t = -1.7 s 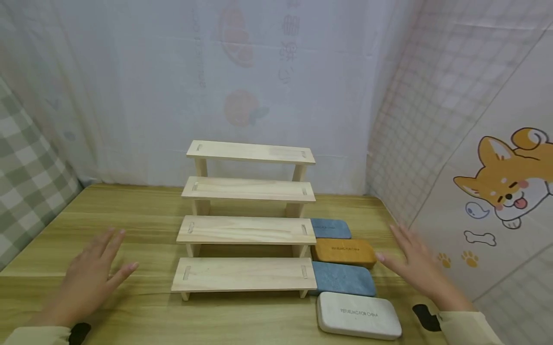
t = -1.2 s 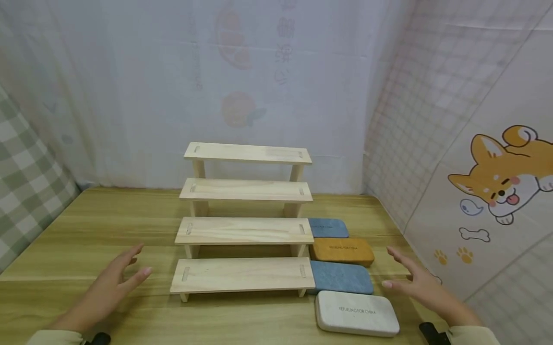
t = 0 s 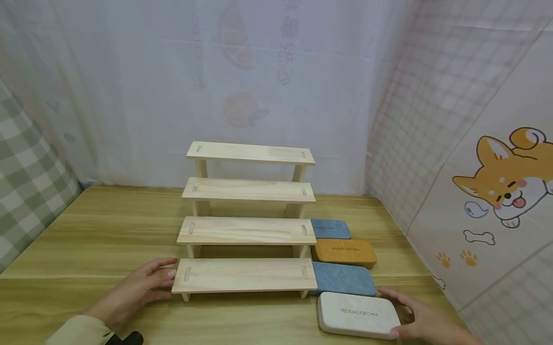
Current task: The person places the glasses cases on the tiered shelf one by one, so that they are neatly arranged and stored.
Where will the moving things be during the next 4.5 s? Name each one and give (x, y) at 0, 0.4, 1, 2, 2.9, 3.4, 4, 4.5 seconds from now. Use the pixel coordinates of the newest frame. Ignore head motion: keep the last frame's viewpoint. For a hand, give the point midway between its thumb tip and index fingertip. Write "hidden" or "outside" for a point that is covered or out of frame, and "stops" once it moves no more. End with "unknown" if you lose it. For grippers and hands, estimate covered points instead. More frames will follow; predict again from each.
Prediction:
white glasses case: (359, 314) (360, 314) (360, 315) (364, 301) (347, 227) (329, 191) (300, 164) (276, 148)
left hand: (177, 269) (183, 272) (185, 271) stops
right hand: (392, 309) (389, 314) (390, 319) (398, 305) (378, 232) (358, 198) (328, 169) (305, 153)

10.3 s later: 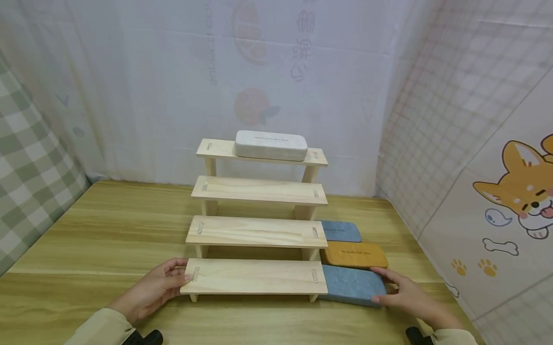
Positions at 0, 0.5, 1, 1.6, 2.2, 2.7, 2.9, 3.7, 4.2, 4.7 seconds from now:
plain blue glasses case: (352, 286) (352, 285) (353, 286) (362, 285) (375, 272) (382, 246) (381, 231) (326, 191) (300, 183) (281, 183)
right hand: (379, 284) (376, 290) (376, 292) (390, 290) (406, 278) (413, 251) (411, 238) (354, 195) (327, 188) (310, 184)

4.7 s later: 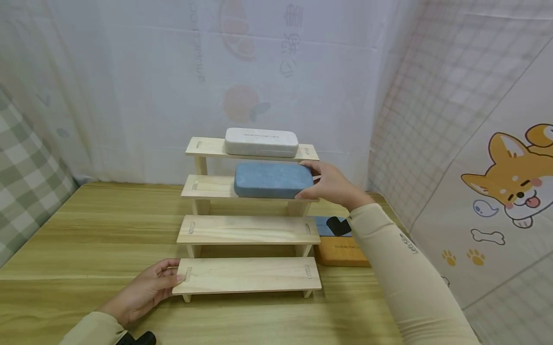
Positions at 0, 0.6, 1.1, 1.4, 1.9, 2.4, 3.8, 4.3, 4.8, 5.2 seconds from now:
plain blue glasses case: (273, 180) (261, 181) stops
right hand: (302, 180) (288, 179) (286, 180) (286, 180) (287, 179) (309, 182) (365, 227) (368, 242) (370, 250) (371, 253)

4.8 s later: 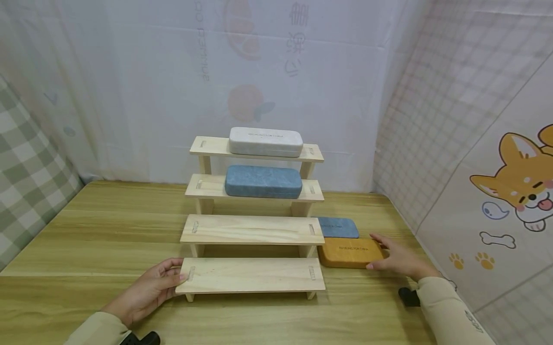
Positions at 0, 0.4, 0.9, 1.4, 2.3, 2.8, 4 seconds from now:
orange glasses case: (352, 253) (353, 253) (354, 253) (356, 253) (368, 248) (368, 241) (322, 233)
right hand: (375, 252) (376, 255) (376, 254) (379, 256) (393, 251) (396, 243) (351, 229)

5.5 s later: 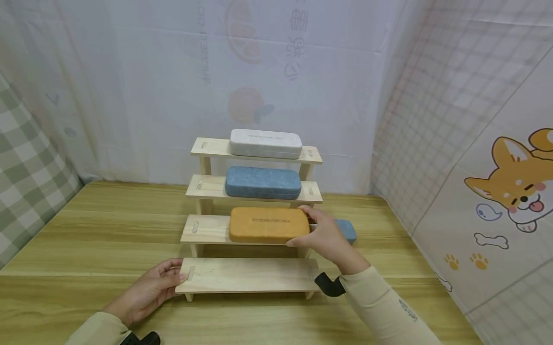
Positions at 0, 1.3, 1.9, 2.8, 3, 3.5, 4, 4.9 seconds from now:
right hand: (296, 226) (292, 223) (292, 223) (324, 215) (336, 209) (347, 206) (349, 215) (349, 228)

